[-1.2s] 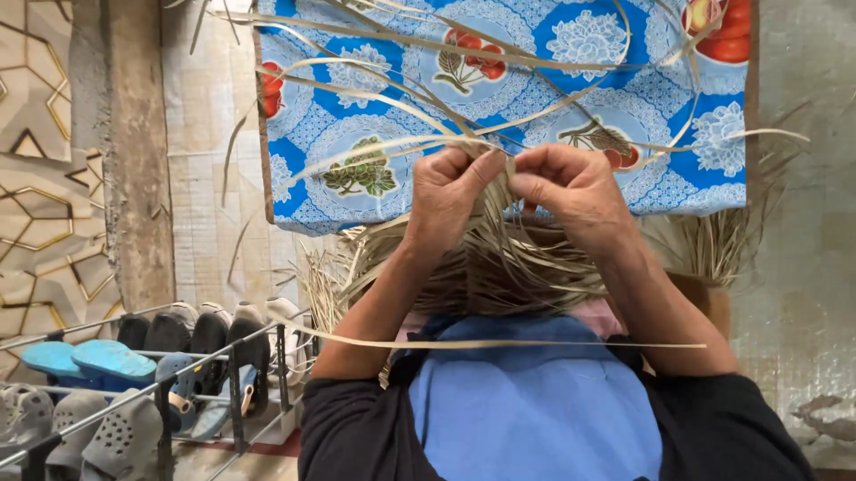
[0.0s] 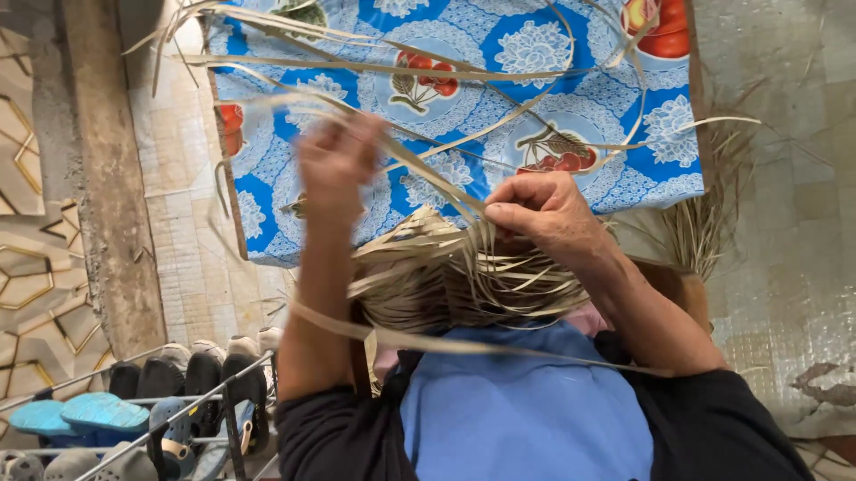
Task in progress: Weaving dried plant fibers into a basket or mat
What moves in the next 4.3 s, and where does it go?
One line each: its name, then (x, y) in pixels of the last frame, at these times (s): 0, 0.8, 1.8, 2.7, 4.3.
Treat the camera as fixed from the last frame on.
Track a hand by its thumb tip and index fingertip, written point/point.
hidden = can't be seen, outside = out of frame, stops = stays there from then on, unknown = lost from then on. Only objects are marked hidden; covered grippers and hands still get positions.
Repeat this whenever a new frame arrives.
partly woven dried fiber piece: (468, 267) (482, 255) (445, 241) (440, 250) (457, 252)
long dried fiber strip: (428, 343) (428, 343) (407, 58) (355, 150) (329, 140)
left hand: (376, 119)/(374, 130) (432, 235)/(431, 224) (461, 275)/(482, 236) (554, 282)/(543, 291) (324, 190)/(353, 189)
right hand: (487, 213)/(488, 216) (513, 137)/(515, 144) (521, 189)/(510, 203) (418, 144)/(432, 68) outside/(637, 7)

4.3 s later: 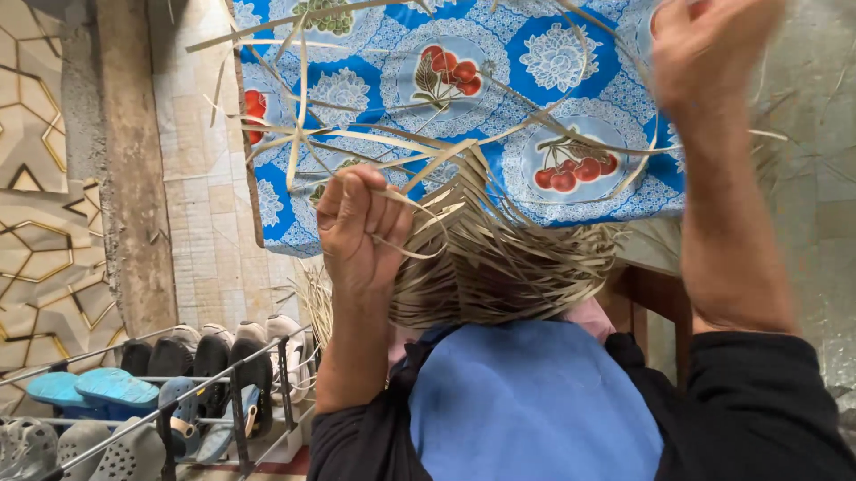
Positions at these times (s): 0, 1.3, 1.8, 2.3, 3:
long dried fiber strip: (361, 134) (571, 182) (481, 137) (462, 142) (420, 155)
left hand: (353, 183)/(381, 184) (261, 107)/(268, 107) (201, 77)/(208, 81) (196, 79)/(60, 108) (475, 228)/(470, 227)

